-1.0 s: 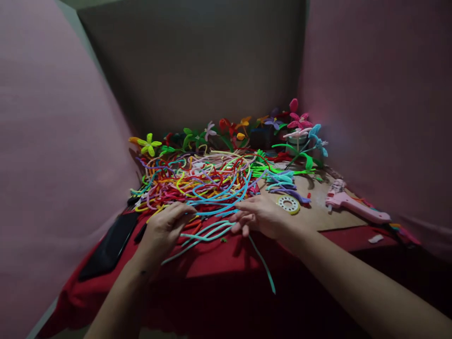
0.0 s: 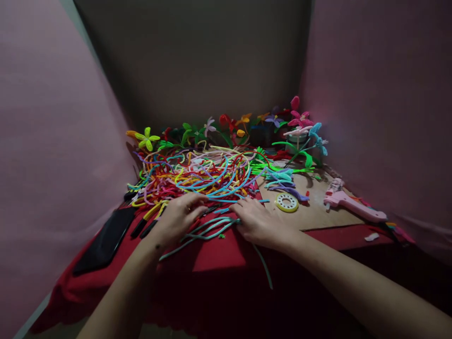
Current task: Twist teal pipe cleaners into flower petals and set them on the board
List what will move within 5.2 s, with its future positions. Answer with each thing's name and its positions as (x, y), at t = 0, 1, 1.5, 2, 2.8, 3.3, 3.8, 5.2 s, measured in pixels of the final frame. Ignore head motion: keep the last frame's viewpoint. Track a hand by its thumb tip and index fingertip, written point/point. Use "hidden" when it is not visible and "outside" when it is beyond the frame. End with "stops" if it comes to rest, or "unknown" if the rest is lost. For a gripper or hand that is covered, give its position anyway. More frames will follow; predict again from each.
single blue pipe cleaner: hidden (221, 171) (221, 171) (200, 215) (229, 164) (232, 169) hidden hidden
left hand: (207, 207)/(209, 201) (222, 155)/(221, 143) (221, 164)/(221, 157) (217, 160)/(219, 161) (218, 162)/(218, 165) (217, 160)/(218, 161) (215, 175)/(215, 179) (204, 157)/(206, 157)
right hand: (241, 225)/(233, 217) (247, 179)/(241, 181) (238, 189)/(228, 187) (230, 195)/(218, 199) (217, 181)/(215, 183) (231, 170)/(227, 176) (213, 173)/(213, 173) (214, 179)/(213, 175)

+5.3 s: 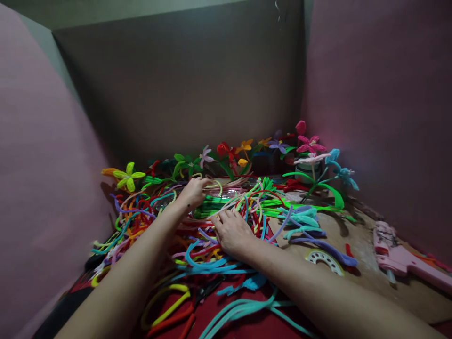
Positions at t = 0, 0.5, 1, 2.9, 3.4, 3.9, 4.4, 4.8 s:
left hand: (207, 192)/(213, 186) (214, 182)/(216, 185) (213, 176)/(214, 177) (233, 195)/(227, 186) (233, 195)/(227, 186) (233, 196)/(228, 186) (234, 195)/(228, 186) (221, 185)/(220, 177)

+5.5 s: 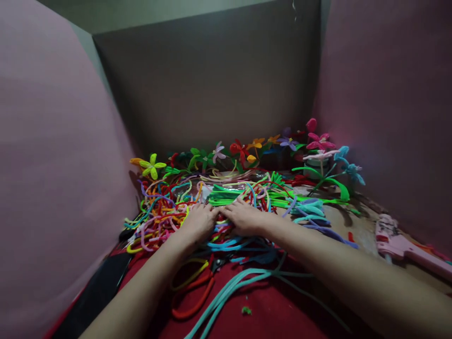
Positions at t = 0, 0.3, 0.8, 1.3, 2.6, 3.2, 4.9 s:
tangled pile of multicolored pipe cleaners: (194, 217) (195, 222) (197, 224) (194, 223) (195, 227) stops
left hand: (217, 215)/(217, 214) (202, 212)/(198, 213) (202, 214)/(196, 206) (194, 208)/(190, 201) (174, 205)/(174, 203) (190, 186)/(192, 189) (199, 185)/(197, 184)
right hand: (227, 236)/(218, 211) (224, 235)/(217, 216) (225, 236)/(217, 219) (225, 239)/(216, 217) (229, 237)/(215, 216) (226, 193)/(222, 191) (225, 182)/(226, 180)

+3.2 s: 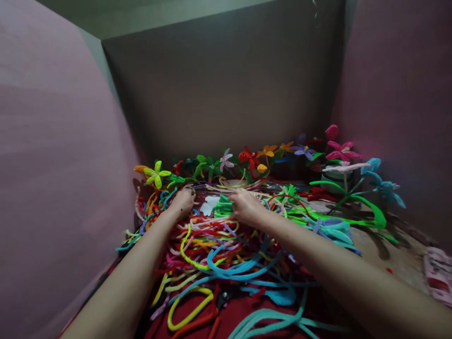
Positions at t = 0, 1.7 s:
left hand: (196, 196)/(198, 198) (205, 194)/(204, 192)
right hand: (235, 207)/(230, 204) (233, 192)/(234, 189)

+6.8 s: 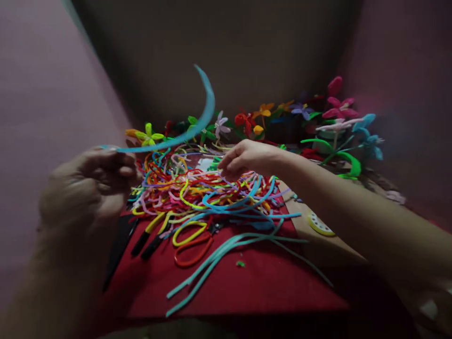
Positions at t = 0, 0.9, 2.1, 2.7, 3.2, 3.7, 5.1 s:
bunch of blue pipe cleaners: (230, 206) (230, 206) (227, 196) (230, 196) (227, 193) (236, 189) (231, 192)
single blue pipe cleaner: (185, 137) (225, 278) (243, 172) (243, 172) (243, 172) (243, 172) hidden
tangled pile of multicolored pipe cleaners: (192, 191) (192, 191) (192, 191) (192, 191) (195, 186) (195, 186) (205, 181)
left hand: (114, 158)/(114, 156) (179, 233)/(177, 233) (183, 176)/(172, 169) (224, 200)/(228, 192) (215, 200)/(220, 184) (226, 197)/(234, 182) (203, 150)/(201, 148)
right hand: (230, 170)/(220, 168) (277, 246)/(267, 247) (237, 202)/(239, 204) (233, 202)/(233, 197) (246, 192)/(237, 184) (242, 192)/(234, 186) (244, 199)/(237, 198)

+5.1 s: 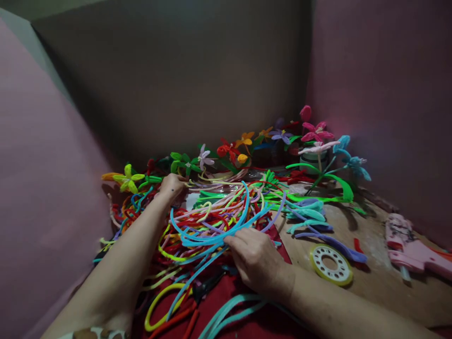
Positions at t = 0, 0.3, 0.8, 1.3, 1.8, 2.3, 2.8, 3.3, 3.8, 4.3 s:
bunch of teal pipe cleaners: (239, 304) (239, 304) (239, 304) (239, 304) (239, 304) (239, 304) (239, 304) (245, 304) (225, 282) (155, 257)
bunch of blue pipe cleaners: (219, 239) (219, 238) (219, 239) (219, 239) (219, 240) (219, 240) (221, 243) (222, 243) (223, 240) (222, 251)
right hand: (234, 249)/(226, 248) (234, 249)/(225, 249) (233, 250)/(226, 249) (234, 250)/(225, 249) (233, 251)/(225, 250) (233, 251)/(227, 251) (243, 242)/(234, 243) (244, 241)/(236, 240) (244, 242)/(235, 243) (267, 285)/(262, 287)

